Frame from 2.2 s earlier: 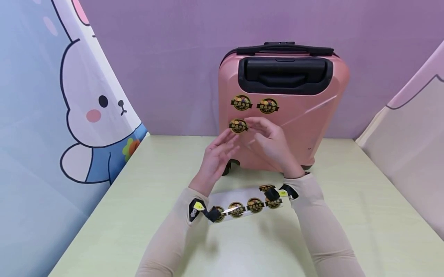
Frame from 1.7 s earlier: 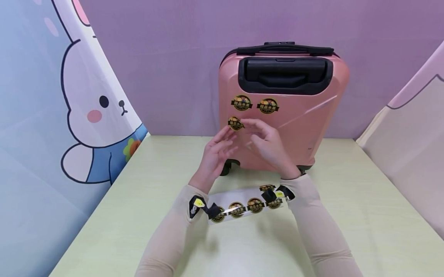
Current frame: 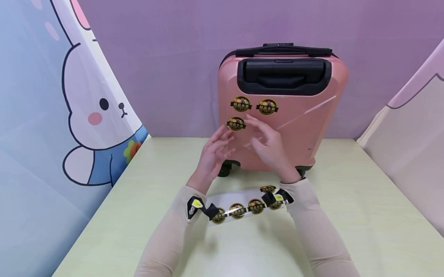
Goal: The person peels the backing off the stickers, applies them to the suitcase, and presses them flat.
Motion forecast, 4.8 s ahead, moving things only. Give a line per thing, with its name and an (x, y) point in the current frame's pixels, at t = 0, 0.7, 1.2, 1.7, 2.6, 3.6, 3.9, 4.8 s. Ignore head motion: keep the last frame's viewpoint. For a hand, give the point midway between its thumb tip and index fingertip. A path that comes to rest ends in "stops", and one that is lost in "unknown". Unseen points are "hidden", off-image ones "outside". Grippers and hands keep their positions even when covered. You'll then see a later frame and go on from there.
left hand: (224, 133) (223, 133) (221, 134) (219, 136) (220, 137) (221, 139) (221, 139) (222, 150)
right hand: (247, 130) (243, 134) (243, 128) (238, 123) (228, 130) (245, 132) (250, 128) (253, 149)

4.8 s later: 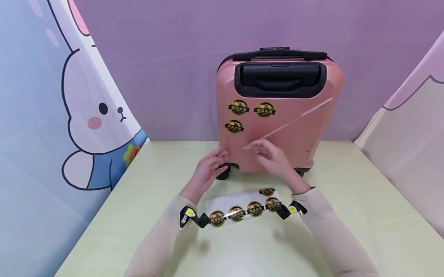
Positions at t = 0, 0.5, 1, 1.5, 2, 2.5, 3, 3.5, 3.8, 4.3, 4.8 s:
left hand: (221, 153) (229, 165) (241, 181) (246, 186) (252, 186) (250, 192) stops
right hand: (251, 151) (256, 168) (260, 179) (267, 185) (272, 185) (272, 186) (266, 188) (261, 193) stops

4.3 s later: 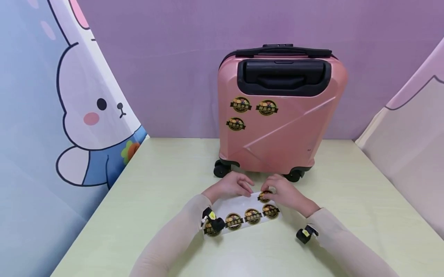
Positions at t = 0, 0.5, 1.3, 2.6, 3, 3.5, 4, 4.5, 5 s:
right hand: (261, 196) (261, 195) (262, 192) (264, 191) (265, 191) (266, 192) (267, 191) (269, 191) (271, 190)

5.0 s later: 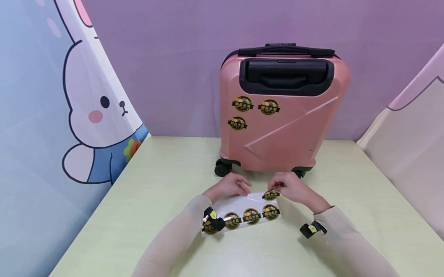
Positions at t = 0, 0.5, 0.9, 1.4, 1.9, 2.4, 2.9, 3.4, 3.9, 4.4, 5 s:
round black and gold sticker: (271, 195) (271, 193) (271, 192) (271, 188) (270, 184) (267, 180) (264, 178) (261, 175) (261, 170) (261, 164) (261, 155)
left hand: (248, 191) (247, 192) (246, 191) (250, 188) (254, 185) (256, 184) (255, 182) (253, 179) (254, 174) (254, 168) (253, 160)
right hand: (272, 190) (272, 188) (273, 187) (273, 183) (272, 179) (270, 175) (267, 173) (264, 170) (266, 164) (265, 157) (264, 146)

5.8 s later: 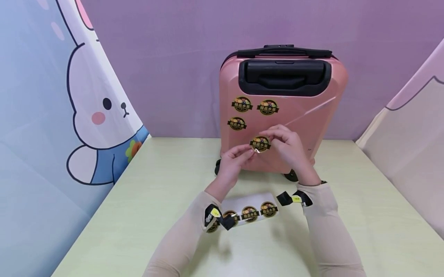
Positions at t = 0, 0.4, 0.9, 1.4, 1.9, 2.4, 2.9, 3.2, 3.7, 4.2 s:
round black and gold sticker: (260, 144) (261, 140) (259, 133) (259, 130) (260, 127) stops
left hand: (252, 149) (252, 145) (251, 142) (251, 138) stops
right hand: (266, 136) (267, 133) (270, 127) (271, 127) (271, 128) (270, 129) (270, 129) (270, 131) (270, 132) (278, 129)

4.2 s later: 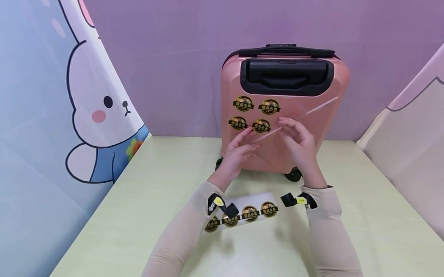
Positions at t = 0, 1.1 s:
right hand: (279, 129) (271, 134)

